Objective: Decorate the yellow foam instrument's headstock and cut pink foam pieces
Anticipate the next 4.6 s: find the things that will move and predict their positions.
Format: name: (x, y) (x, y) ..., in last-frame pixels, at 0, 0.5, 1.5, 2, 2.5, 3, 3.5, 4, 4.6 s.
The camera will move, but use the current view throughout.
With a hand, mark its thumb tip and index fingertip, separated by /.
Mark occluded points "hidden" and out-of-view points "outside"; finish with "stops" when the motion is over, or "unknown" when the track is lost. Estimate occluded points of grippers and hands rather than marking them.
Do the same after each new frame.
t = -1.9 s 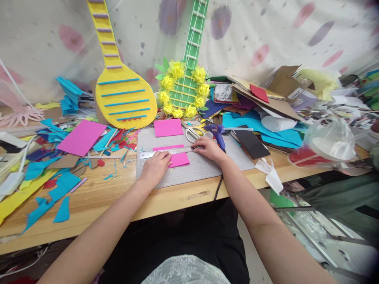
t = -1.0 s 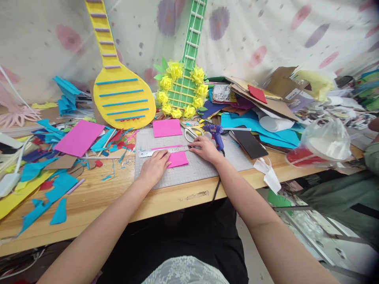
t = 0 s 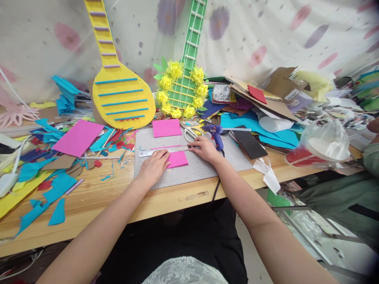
pink foam rectangle: (166, 128) (166, 128) (166, 128) (166, 128) (166, 128) (166, 129) (168, 138) (166, 138) (163, 131)
black utility knife: hidden hidden hidden hidden hidden hidden (155, 121) (169, 127) (187, 133)
right hand: (190, 149)/(187, 146) (189, 149)/(187, 146) (189, 149)/(187, 147) (188, 148)/(188, 148) (173, 130)/(171, 130) (160, 118)/(161, 120) (161, 122)/(158, 121) (177, 133)/(171, 136) (187, 131)/(181, 128)

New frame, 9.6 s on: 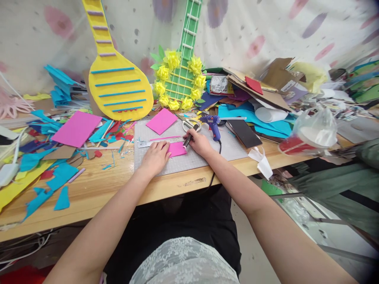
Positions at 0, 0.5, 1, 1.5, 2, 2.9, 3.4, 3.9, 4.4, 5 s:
black utility knife: (189, 138) (189, 138) (189, 138) (189, 139) (184, 119) (164, 128) (168, 127) (175, 127) (185, 123) (187, 118)
right hand: (187, 140)/(185, 136) (188, 140)/(185, 136) (188, 140)/(185, 135) (187, 140)/(185, 135) (177, 116)/(175, 123) (156, 126)/(161, 132) (160, 127)/(168, 133) (167, 125)/(176, 134) (177, 124)/(184, 130) (178, 120)/(183, 124)

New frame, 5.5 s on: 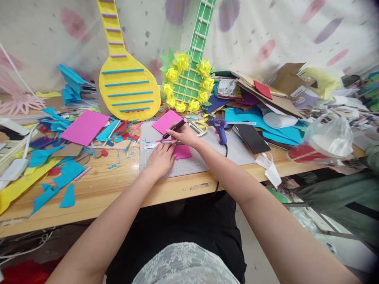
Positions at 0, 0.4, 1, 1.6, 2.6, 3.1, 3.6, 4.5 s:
metal ruler: (171, 143) (172, 143) (170, 144) (169, 143) (172, 144) (173, 143) (172, 143) (172, 117)
black utility knife: (174, 129) (178, 129) (150, 128) (171, 117) (190, 126) (198, 126) (193, 140) (193, 120)
left hand: (175, 154)/(175, 145) (175, 154)/(175, 146) (174, 155)/(174, 146) (175, 154)/(175, 146) (175, 155)/(176, 146) (176, 155)/(175, 146) (175, 155)/(175, 146) (174, 154)/(167, 142)
right hand: (165, 131)/(168, 134) (169, 131)/(174, 133) (150, 134)/(156, 133) (162, 116)/(167, 124) (183, 128)/(186, 131) (191, 129)/(189, 128) (195, 146)/(186, 140) (191, 123)/(185, 117)

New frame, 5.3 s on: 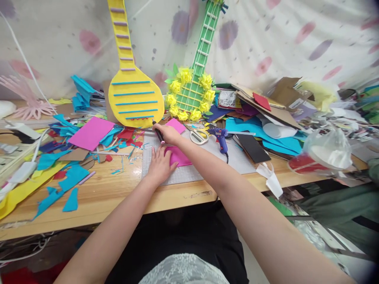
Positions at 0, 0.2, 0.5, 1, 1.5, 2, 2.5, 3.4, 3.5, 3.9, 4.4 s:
pink foam piece: (176, 157) (176, 156) (175, 157) (177, 157) (178, 156) (178, 156) (171, 137) (167, 136) (167, 136) (160, 135) (154, 131)
black utility knife: (159, 133) (155, 133) (152, 124) (154, 127) (154, 127) (154, 127) hidden hidden hidden hidden hidden
left hand: (176, 162)/(172, 154) (176, 162)/(171, 153) (175, 162)/(171, 153) (176, 163)/(171, 154) (176, 162)/(171, 154) (176, 162)/(172, 154) (153, 124)/(159, 126) (169, 135)/(168, 134) (169, 136)/(168, 134) (161, 135)/(160, 134) (155, 133)/(154, 128)
right hand: (160, 137)/(154, 131) (157, 136)/(150, 129) (157, 129)/(154, 122) (171, 144)/(167, 139) (176, 151)/(174, 148) (176, 151)/(173, 148) (177, 136)/(180, 131) (172, 134)/(178, 132) (172, 135)/(177, 132) (197, 133)/(196, 130) (198, 137)/(200, 138)

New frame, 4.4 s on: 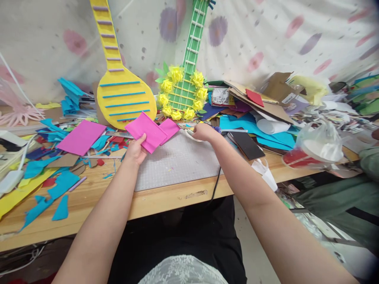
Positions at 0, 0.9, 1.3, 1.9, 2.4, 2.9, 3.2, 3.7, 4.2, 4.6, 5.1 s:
white-handled scissors: (189, 134) (177, 139) stops
right hand: (191, 136)/(193, 138) (173, 138)/(174, 150) (175, 138)/(176, 149) (174, 139)/(177, 149) (176, 141)/(179, 149) (177, 143)/(181, 149) (177, 143)/(181, 150) (176, 146)/(181, 150) (177, 145)/(182, 151) (178, 140)/(179, 151) (175, 140)/(179, 149)

